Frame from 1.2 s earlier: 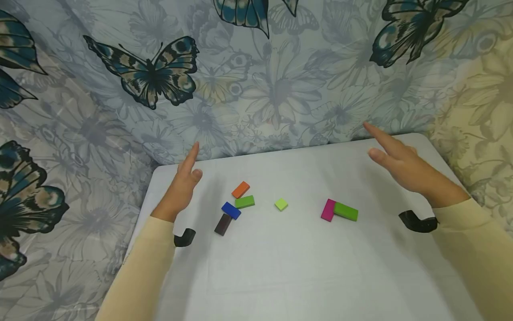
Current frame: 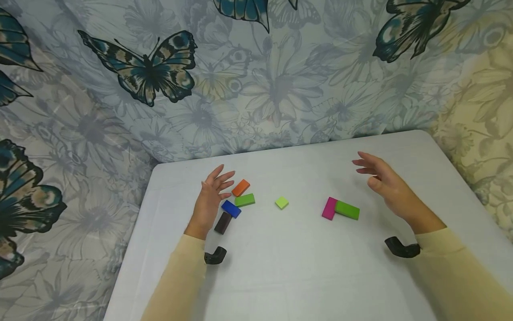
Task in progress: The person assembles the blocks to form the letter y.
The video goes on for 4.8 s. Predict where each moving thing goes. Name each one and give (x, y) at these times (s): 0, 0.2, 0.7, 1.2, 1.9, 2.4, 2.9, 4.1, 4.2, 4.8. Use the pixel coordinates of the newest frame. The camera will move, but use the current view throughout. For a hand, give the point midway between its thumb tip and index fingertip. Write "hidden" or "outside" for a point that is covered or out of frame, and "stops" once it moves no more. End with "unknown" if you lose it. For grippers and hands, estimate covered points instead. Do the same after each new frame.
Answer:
green rectangular block: (347, 210) (347, 210) (347, 210) (347, 210) (347, 210) (347, 208) (348, 207) (348, 199) (348, 198) (334, 189)
left hand: (222, 171) (225, 175) (250, 184) (278, 188) (288, 201) stops
right hand: (369, 165) (365, 174) (359, 187) (357, 198) (355, 203) (353, 209) (354, 209) (354, 201) (354, 200) (341, 190)

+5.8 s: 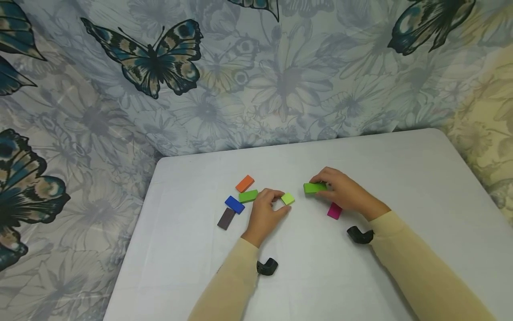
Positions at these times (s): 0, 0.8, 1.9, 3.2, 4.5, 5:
green rectangular block: (315, 188) (305, 192) (300, 189) stops
right hand: (321, 190) (311, 194) (312, 183) (310, 185) (310, 185) (315, 182)

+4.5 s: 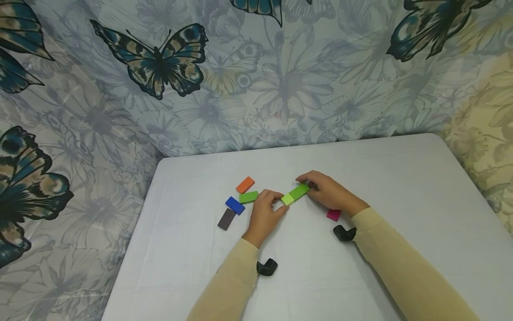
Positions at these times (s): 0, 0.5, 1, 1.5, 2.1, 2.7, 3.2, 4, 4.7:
magenta rectangular block: (333, 214) (333, 214) (333, 214) (333, 214) (333, 214) (337, 208) (338, 204) (338, 202) (340, 200)
left hand: (294, 203) (296, 203) (305, 209) (310, 215) (311, 214) unknown
right hand: (310, 187) (315, 184) (326, 181) (342, 183) (348, 196) (343, 209) (346, 206) stops

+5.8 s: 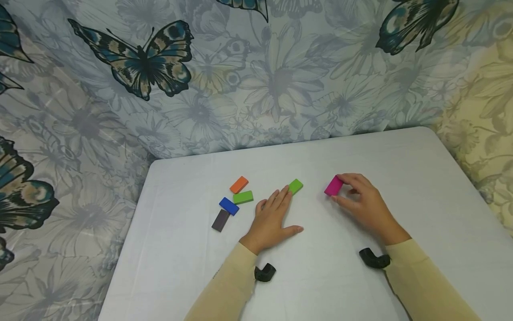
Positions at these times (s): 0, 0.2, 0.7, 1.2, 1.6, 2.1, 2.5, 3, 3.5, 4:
magenta rectangular block: (334, 186) (333, 183) (326, 177) (318, 172) (313, 171) (308, 170) (307, 172) (307, 173) (306, 174) (304, 176)
right hand: (342, 189) (341, 186) (335, 179) (327, 173) (321, 172) (317, 171) (317, 173) (320, 171) (317, 170) (312, 172)

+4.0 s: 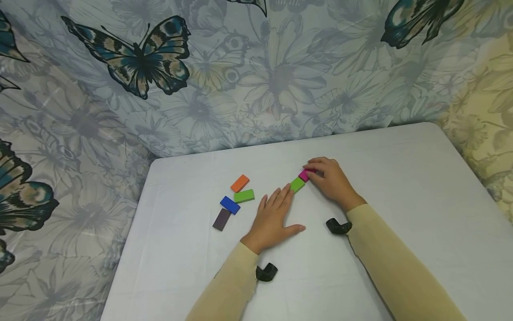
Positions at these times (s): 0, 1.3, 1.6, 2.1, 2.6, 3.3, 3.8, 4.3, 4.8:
right hand: (314, 171) (317, 174) (316, 175) (316, 174) (319, 173) (319, 180) (315, 188) (313, 191) (308, 198)

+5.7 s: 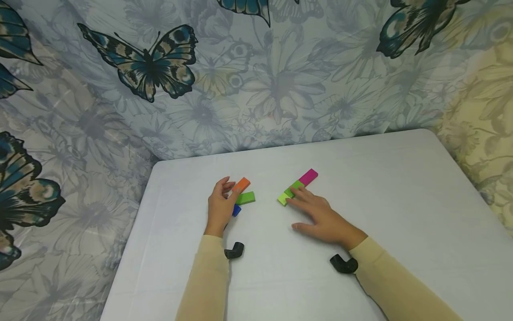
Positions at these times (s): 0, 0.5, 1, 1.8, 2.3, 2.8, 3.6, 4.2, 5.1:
orange rectangular block: (241, 185) (241, 185) (241, 185) (243, 183) (243, 183) (245, 183) (243, 179) (241, 179) (248, 177)
left hand: (241, 182) (243, 185) (245, 186) (234, 176) (241, 178) (251, 182) (249, 180) (247, 179) (256, 178)

